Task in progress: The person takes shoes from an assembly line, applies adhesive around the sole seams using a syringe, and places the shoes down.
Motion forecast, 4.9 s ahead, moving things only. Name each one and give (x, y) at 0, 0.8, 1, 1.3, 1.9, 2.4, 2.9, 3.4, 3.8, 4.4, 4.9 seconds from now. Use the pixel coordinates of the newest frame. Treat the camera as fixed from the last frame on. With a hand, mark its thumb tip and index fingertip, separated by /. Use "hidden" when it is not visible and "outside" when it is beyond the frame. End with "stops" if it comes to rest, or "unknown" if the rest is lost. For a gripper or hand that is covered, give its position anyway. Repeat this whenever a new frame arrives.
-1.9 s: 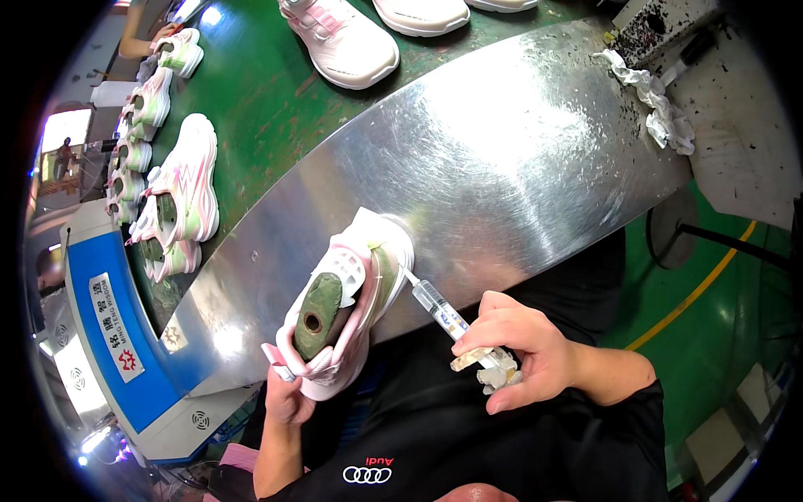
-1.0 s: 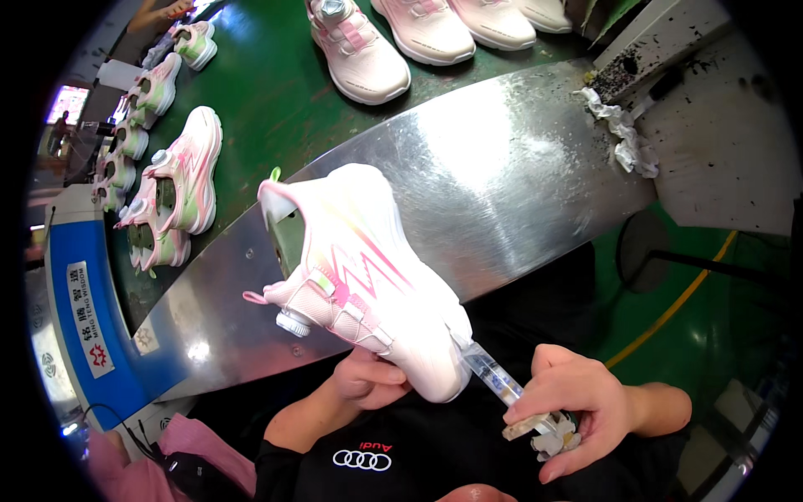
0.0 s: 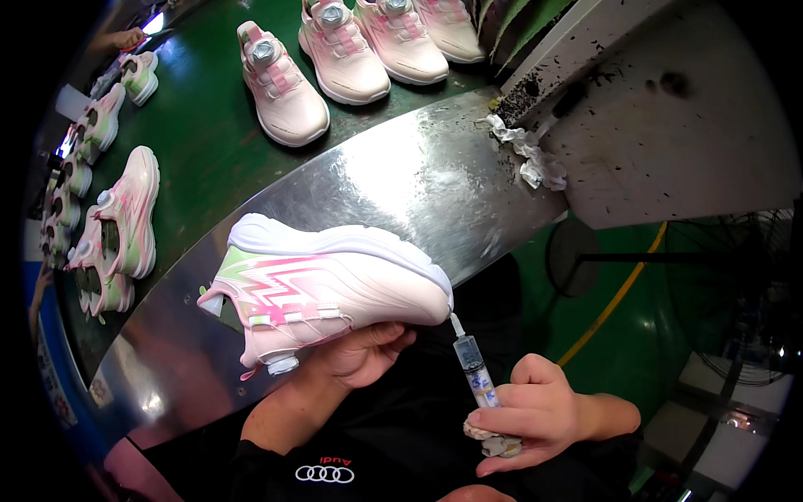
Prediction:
clear glue syringe: (479, 379) (459, 379) (458, 378) (463, 381) (445, 273) (463, 254) (489, 203) (477, 210) (492, 238) (441, 277) (343, 313)
pink and white sneaker: (326, 286) (324, 269) (323, 261) (304, 268) (260, 239) (260, 103) stops
pink and white sneaker: (130, 211) (130, 211) (130, 211) (130, 211) (130, 211) (130, 211) (152, 184) (222, 275) (229, 282) (196, 322) (194, 352)
left hand: (394, 325)/(395, 270) (388, 325)/(394, 286) (391, 318)/(399, 278) (375, 324)/(390, 287) (260, 324)/(266, 274) (166, 252)/(160, 248) (152, 213)/(139, 195) (227, 354)/(171, 317) (173, 227)/(181, 241) (220, 275)/(227, 212) (264, 334)/(232, 252)
right hand: (480, 462)/(473, 419) (446, 428)/(447, 413) (444, 426)/(446, 409) (451, 436)/(449, 423) (437, 347)/(440, 295) (470, 281)/(459, 268) (502, 235)/(498, 229) (493, 241)/(495, 238) (500, 264)/(488, 263) (526, 382)/(461, 294) (577, 393)/(366, 333)

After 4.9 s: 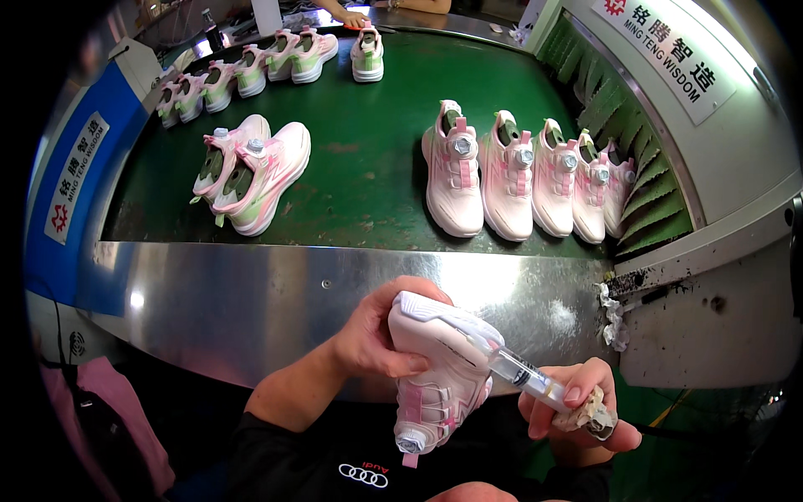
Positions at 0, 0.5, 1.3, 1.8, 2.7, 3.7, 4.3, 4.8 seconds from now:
clear glue syringe: (540, 384) (526, 384) (527, 382) (508, 386) (496, 426) (481, 410) (469, 411) (471, 426)
pink and white sneaker: (439, 370) (447, 360) (461, 338) (501, 306) (471, 323) (384, 354) (382, 372) (434, 371)
right hand: (638, 447)/(570, 397) (632, 454)/(552, 402) (587, 455)/(535, 396) (554, 455)/(516, 401) (535, 489)/(507, 445) (497, 471)/(487, 427) (477, 471)/(474, 430) (476, 487)/(474, 443)

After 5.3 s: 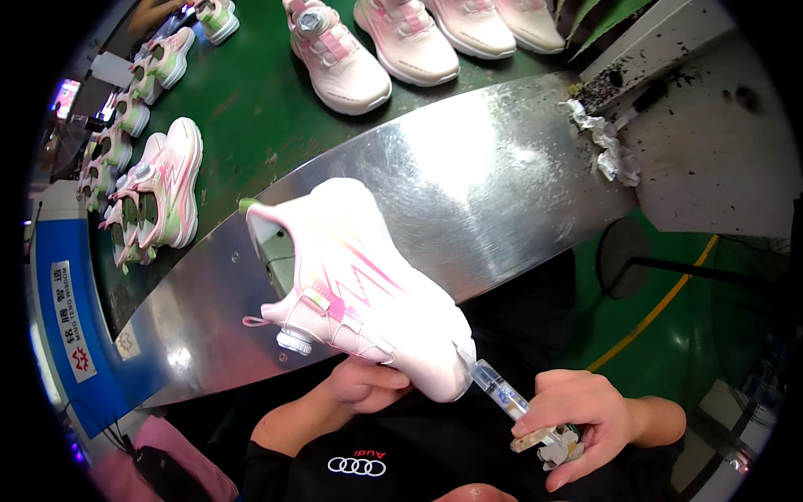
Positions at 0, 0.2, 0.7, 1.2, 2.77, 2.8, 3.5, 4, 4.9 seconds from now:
clear glue syringe: (512, 402) (541, 405) (547, 387) (522, 374) (519, 188) (518, 189) (513, 190) (539, 201) (536, 255)
pink and white sneaker: (364, 289) (374, 281) (390, 271) (387, 244) (293, 115) (306, 69) stops
pink and white sneaker: (171, 184) (171, 184) (171, 184) (171, 184) (171, 184) (171, 184) (195, 160) (281, 249) (321, 265)
left hand: (398, 382)/(425, 326) (435, 366)/(457, 302) (457, 328)/(469, 252) (450, 302)/(472, 255) (302, 178)/(316, 161) (305, 164)/(318, 152) (195, 184)/(173, 169) (285, 338)/(223, 282) (268, 238)/(275, 174)
right hand: (539, 490)/(514, 434) (553, 498)/(540, 438) (534, 480)/(540, 430) (500, 428)/(508, 410) (492, 245)/(509, 204) (493, 245)/(509, 203) (487, 243)/(506, 204) (518, 263)/(531, 215) (593, 380)/(556, 269)

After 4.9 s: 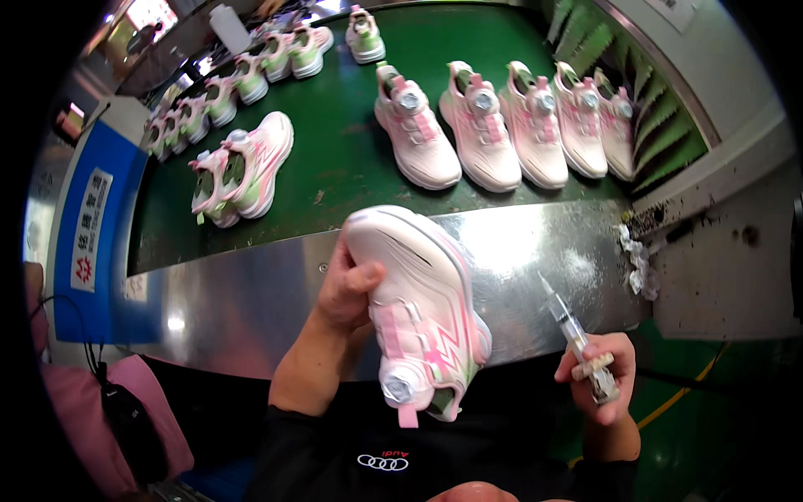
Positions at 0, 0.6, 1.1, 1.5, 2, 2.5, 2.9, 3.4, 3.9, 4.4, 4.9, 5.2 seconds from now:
clear glue syringe: (576, 339) (516, 349) (496, 345) (506, 347) (509, 351) (504, 387) (504, 403) (500, 395) (482, 375) (474, 385) (477, 387) (484, 406)
pink and white sneaker: (418, 307) (364, 333) (367, 341) (380, 332) (403, 300) (400, 304) (397, 303) (370, 318) (357, 337) (359, 350) (402, 342) (411, 340)
left hand: (377, 271)/(389, 220) (397, 341)/(403, 260) (402, 348)/(408, 273) (389, 334)/(392, 253) (355, 279)/(383, 232) (333, 253)/(369, 225) (328, 238)/(371, 227) (304, 246)/(332, 237) (280, 361)/(283, 312) (295, 384)/(272, 339) (354, 427)/(362, 380) (380, 436)/(393, 382)
right hand: (599, 436)/(588, 351) (651, 422)/(544, 363) (632, 428)/(524, 361) (613, 434)/(533, 362) (581, 420)/(521, 361) (554, 454)/(512, 402) (546, 469)/(513, 420) (528, 461)/(506, 412) (499, 442)/(486, 393) (488, 452)/(481, 406) (483, 460)/(481, 409) (497, 475)/(487, 429)

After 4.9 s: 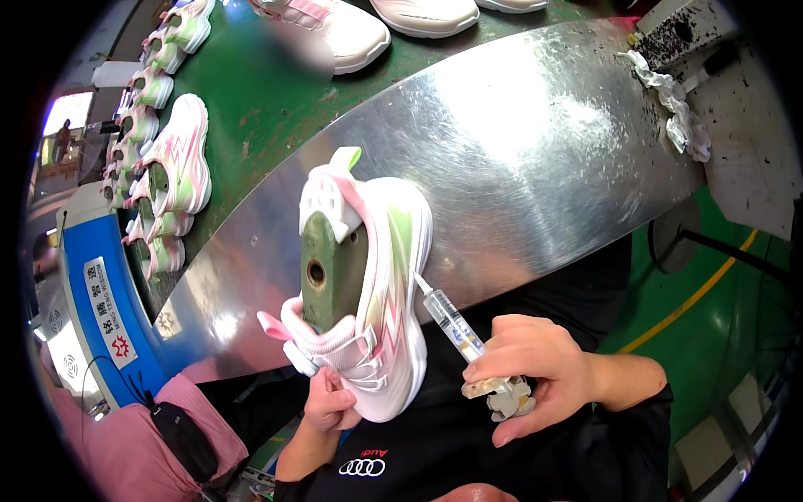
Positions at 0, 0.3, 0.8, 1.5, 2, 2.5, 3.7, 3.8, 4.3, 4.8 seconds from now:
clear glue syringe: (464, 339) (475, 371) (555, 434) (586, 409) (563, 393) (558, 386) (550, 162) (557, 149) (569, 121) hidden
pink and white sneaker: (361, 291) (362, 291) (393, 286) (419, 271) (415, 248) (417, 239) (307, 32) stops
pink and white sneaker: (181, 156) (181, 156) (181, 156) (181, 156) (181, 156) (181, 156) (181, 156) (181, 156) (215, 122) (212, 120)
left hand: (351, 398)/(356, 331) (379, 402)/(388, 326) (446, 372)/(468, 310) (508, 335)/(521, 242) (499, 320)/(526, 288) (498, 321)/(532, 272) (263, 214)/(261, 198) (206, 212)/(190, 206) (213, 155)/(204, 145) (211, 151)/(207, 142)
right hand: (487, 438)/(467, 379) (501, 463)/(476, 412) outside/(554, 479) (550, 493)/(564, 457) (531, 440)/(540, 433) (531, 422)/(535, 419) (523, 229)/(540, 169) (527, 223)/(548, 149) (520, 190)/(559, 119) unknown

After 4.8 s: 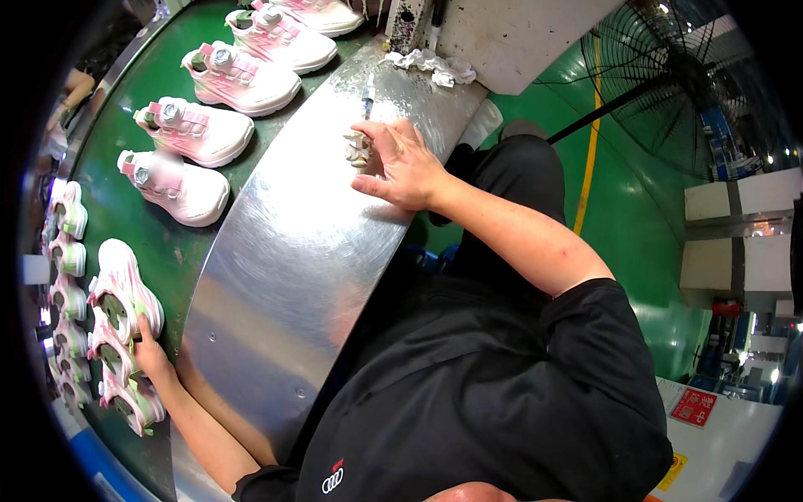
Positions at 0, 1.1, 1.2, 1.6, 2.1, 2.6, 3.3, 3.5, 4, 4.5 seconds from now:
clear glue syringe: hidden (375, 129) (381, 119) (381, 115) (377, 133) (384, 146) (402, 144) (340, 164) (263, 265) (250, 269)
pink and white sneaker: (127, 291) (125, 276) (123, 270) (111, 284) (128, 288) (188, 250) (182, 313) (202, 324) (250, 336) (253, 336)
left hand: (138, 317)/(131, 314) (153, 314)/(155, 317) (154, 299)/(157, 309) (150, 288)/(119, 294) (145, 329)/(134, 320) (226, 372)/(180, 352) (173, 292)/(167, 260) (208, 314)/(183, 272) (256, 340)/(202, 288) (258, 340)/(195, 289)

